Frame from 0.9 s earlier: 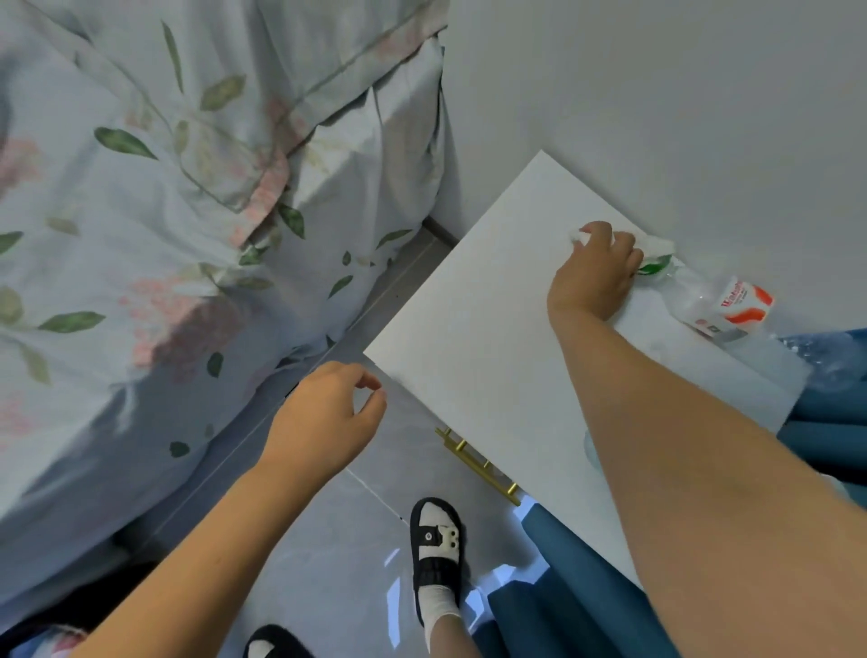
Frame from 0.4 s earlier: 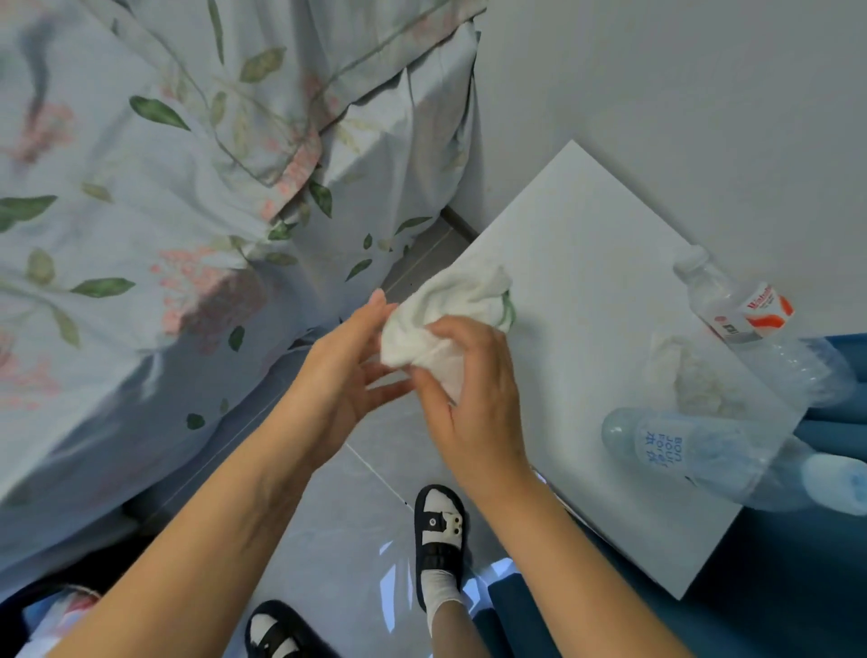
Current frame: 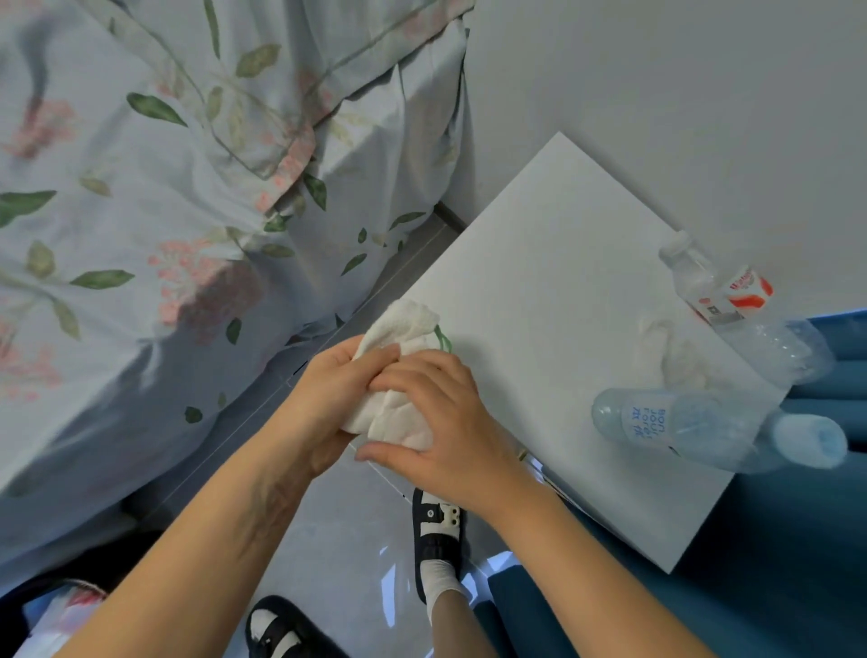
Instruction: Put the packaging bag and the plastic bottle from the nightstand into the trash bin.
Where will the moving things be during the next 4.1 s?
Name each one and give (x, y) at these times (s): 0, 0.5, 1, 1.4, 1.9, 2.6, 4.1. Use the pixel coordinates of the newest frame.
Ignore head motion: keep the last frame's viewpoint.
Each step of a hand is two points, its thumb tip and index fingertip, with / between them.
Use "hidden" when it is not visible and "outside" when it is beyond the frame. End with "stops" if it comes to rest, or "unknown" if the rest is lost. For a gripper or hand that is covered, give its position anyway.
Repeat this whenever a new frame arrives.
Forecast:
white crumpled packaging bag with green print: (398, 369) (475, 464) (499, 465) (337, 470) outside outside outside
clear plastic bottle with light blue cap: (711, 429) (711, 429) (698, 410) (430, 411) outside outside outside
left hand: (400, 346)/(418, 351) (489, 436)/(505, 439) (515, 444)/(524, 444) (320, 457)/(334, 453) outside outside outside
right hand: (357, 443)/(373, 379) (606, 464)/(715, 479) (633, 400)/(685, 385) (372, 449)/(424, 384) outside outside outside

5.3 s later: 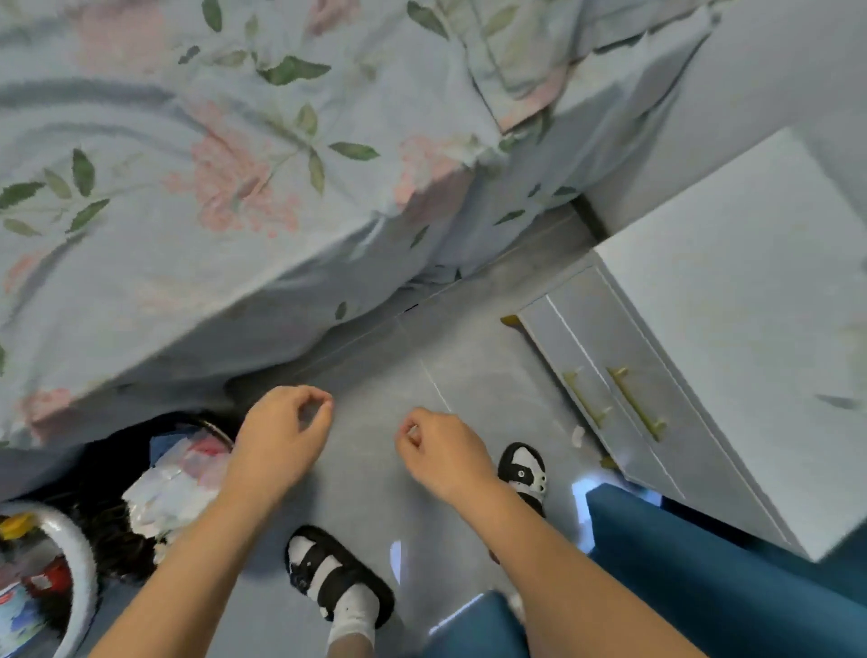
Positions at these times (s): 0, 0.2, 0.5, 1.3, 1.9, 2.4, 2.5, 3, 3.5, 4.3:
small crumpled white tissue: (843, 366) (843, 366) (843, 366) (816, 350) (785, 346) (602, 310) (509, 320) (91, 507) (82, 535) outside
clear plastic bottle with red and white label and white cap: outside outside outside outside outside (718, 289) (630, 291) (146, 441) (115, 483) outside
left hand: (326, 406)/(331, 402) (513, 347)/(504, 345) (775, 307)/(750, 298) outside (830, 311)/(831, 323) (620, 277)/(623, 287) (517, 290)/(520, 308) (123, 511)/(121, 520) (116, 534)/(121, 538) outside
right hand: (407, 432)/(404, 434) (582, 368)/(571, 362) outside outside outside (699, 308)/(718, 298) (608, 312)/(626, 296) (110, 488)/(159, 443) (83, 528)/(125, 488) outside

